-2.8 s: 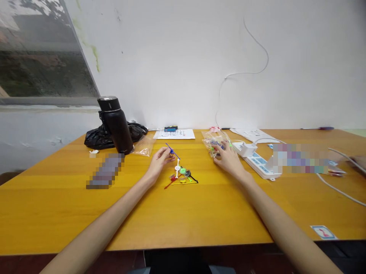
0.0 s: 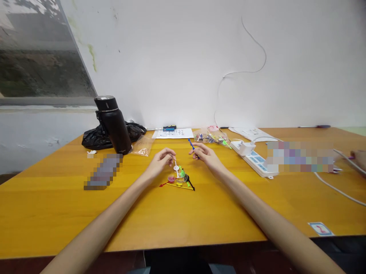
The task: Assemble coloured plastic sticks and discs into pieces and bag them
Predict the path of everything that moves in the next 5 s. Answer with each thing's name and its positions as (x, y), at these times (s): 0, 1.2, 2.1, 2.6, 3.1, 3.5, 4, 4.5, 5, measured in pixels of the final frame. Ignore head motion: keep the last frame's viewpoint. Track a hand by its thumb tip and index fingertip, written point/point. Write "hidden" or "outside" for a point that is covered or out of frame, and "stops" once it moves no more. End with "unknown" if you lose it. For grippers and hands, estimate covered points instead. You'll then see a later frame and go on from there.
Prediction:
blue plastic stick: (192, 148) (183, 153) (185, 150) stops
blue plastic disc: hidden hidden (168, 155) (179, 156) (190, 151) (215, 152) stops
white plastic stick: (177, 169) (177, 169) (177, 169) (177, 169) (177, 169) (177, 168) (174, 159) (178, 158) (181, 160)
white plastic disc: (177, 168) (177, 168) (177, 168) (177, 168) (177, 168) (176, 168) (172, 157) (177, 159) (180, 160)
left hand: (173, 156)/(175, 156) (165, 150)/(165, 152) (171, 158)/(167, 155) (177, 158)/(177, 154) (177, 158)/(178, 155) (178, 162)/(179, 158) (172, 154)/(172, 152) (176, 156)/(172, 148) (182, 160)/(184, 158)
right hand: (194, 149)/(193, 147) (192, 151)/(193, 153) (191, 155)/(187, 154) (181, 160)/(176, 152) (188, 154)/(187, 151) (214, 152)/(216, 151) (205, 143)/(202, 142) (179, 161)/(175, 154) (180, 163)/(177, 157)

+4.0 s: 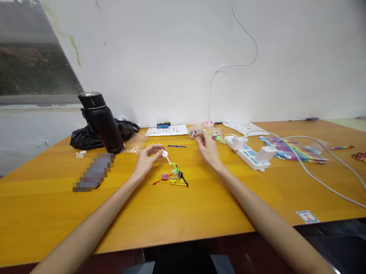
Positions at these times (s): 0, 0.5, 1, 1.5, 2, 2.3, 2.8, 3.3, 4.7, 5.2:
white plastic stick: (166, 156) (170, 155) (173, 156) (173, 153) (172, 157) (174, 158) (172, 153) (173, 149) (177, 146) (177, 146)
white plastic disc: (165, 154) (170, 156) (172, 157) hidden hidden hidden hidden hidden hidden (163, 152)
left hand: (164, 151)/(165, 149) (168, 153)/(165, 145) (174, 157)/(177, 155) (173, 157)/(174, 161) (173, 161)/(176, 163) (174, 162)/(176, 164) (166, 153)/(166, 157) (163, 150)/(162, 154) (163, 154)/(164, 151) (168, 155)/(169, 150)
right hand: (197, 138)/(195, 137) (171, 158)/(168, 151) (172, 160)/(169, 154) (173, 154)/(172, 159) (174, 159)/(174, 164) (176, 160)/(177, 165) (179, 153)/(173, 151) (185, 146)/(184, 150) (187, 148)/(187, 149) (172, 155)/(170, 151)

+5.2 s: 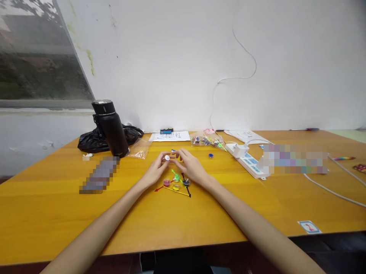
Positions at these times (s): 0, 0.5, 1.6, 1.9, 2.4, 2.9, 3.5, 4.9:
white plastic disc: (167, 158) (170, 162) (202, 152) stops
green plastic stick: (176, 176) (176, 176) (176, 176) (178, 178) (177, 162) (176, 161) (174, 160) (172, 158)
green plastic disc: (177, 178) (177, 178) (177, 178) (177, 179) (172, 160) (173, 160) (173, 159) hidden
left hand: (171, 161)/(173, 155) (174, 164)/(176, 157) (172, 167)/(177, 166) (177, 177)/(179, 175) (172, 160)/(172, 159) (171, 159)/(172, 158) (174, 161)/(175, 158) (176, 165)/(171, 161)
right hand: (175, 161)/(173, 157) (171, 164)/(170, 162) (202, 151)/(200, 151) (202, 148)/(198, 146) (187, 151)/(181, 150) (175, 159)/(169, 157) (174, 163)/(170, 156) (173, 162)/(173, 165)

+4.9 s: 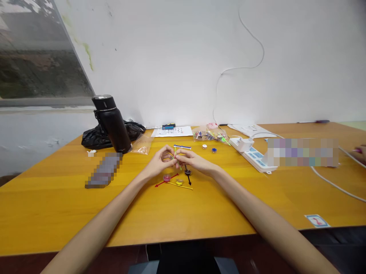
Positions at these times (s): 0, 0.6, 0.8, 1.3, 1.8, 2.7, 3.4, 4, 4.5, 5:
green plastic stick: (175, 153) (183, 145) (179, 147) (176, 148) (175, 144) (183, 148) stops
green plastic disc: hidden hidden hidden (158, 153) (160, 154) (163, 156) (164, 155) (174, 157) (178, 154) (190, 140)
left hand: (179, 159)/(174, 156) (174, 157)/(172, 156) (172, 154)/(170, 153) (169, 149)/(166, 153) (166, 146)/(164, 149) (171, 157)/(170, 154) (167, 159)/(170, 153) (175, 159)/(174, 153) (175, 158)/(174, 153) (174, 161)/(174, 159)
right hand: (176, 157)/(176, 160) (184, 149)/(183, 152) (183, 149)/(182, 149) (186, 146)/(186, 152) (187, 145)/(187, 150) (191, 149)/(191, 151) (190, 150)/(187, 149) (176, 159)/(173, 157) (178, 157)/(175, 152) (193, 143)/(190, 134)

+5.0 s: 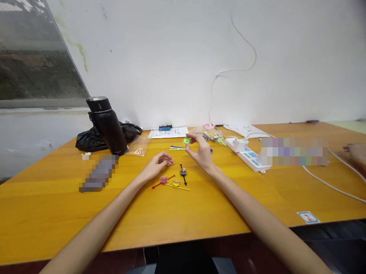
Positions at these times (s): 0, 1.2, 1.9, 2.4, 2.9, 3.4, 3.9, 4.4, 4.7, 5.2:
green plastic disc: (186, 141) (204, 153) stops
black plastic stick: (184, 175) (184, 175) (183, 177) (175, 156) (179, 159) (179, 161) (179, 165) (188, 160) (185, 154) (177, 155)
black plastic disc: (183, 173) (183, 173) (182, 173) (175, 156) (178, 158) (177, 160) (177, 162) (170, 159) (164, 162) (161, 159)
left hand: (170, 162)/(171, 160) (173, 164)/(173, 162) (181, 179)/(186, 172) (174, 158)/(175, 153) (178, 161)/(179, 160) (179, 162)/(177, 161) (181, 165)/(177, 165) (174, 159)/(172, 164) (172, 158)/(172, 156) (173, 155)/(171, 158)
right hand: (189, 144)/(186, 135) (203, 154)/(201, 150) (190, 158)/(186, 160) (185, 160)/(180, 152) (182, 161)/(176, 156) (182, 163)/(176, 156) (180, 165)/(177, 160) (185, 154)/(186, 159) (186, 154)/(182, 154) (185, 155)/(182, 155)

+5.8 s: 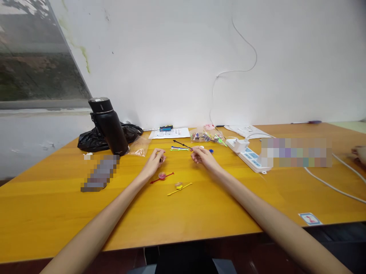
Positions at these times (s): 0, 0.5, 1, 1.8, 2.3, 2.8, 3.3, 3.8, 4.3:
black plastic stick: (182, 145) (181, 149) (177, 149) hidden hidden (178, 151) stops
black plastic disc: (161, 160) hidden hidden (169, 155) (180, 149) (198, 145) (201, 147) (219, 138) (218, 154)
left hand: (166, 150)/(165, 153) (164, 155)/(164, 155) (163, 158)/(166, 154) (170, 158)/(174, 152) (165, 153)/(169, 151) (166, 156)/(169, 155) (167, 156)/(169, 156) (170, 162)/(173, 161) (171, 167)/(174, 167)
right hand: (192, 147)/(192, 152) (189, 152)/(188, 154) (188, 151)/(186, 150) (173, 160)/(169, 152) (182, 153)/(179, 148) (200, 148)/(195, 142) (198, 148)/(203, 147) (215, 139)/(218, 138) (214, 154)/(219, 152)

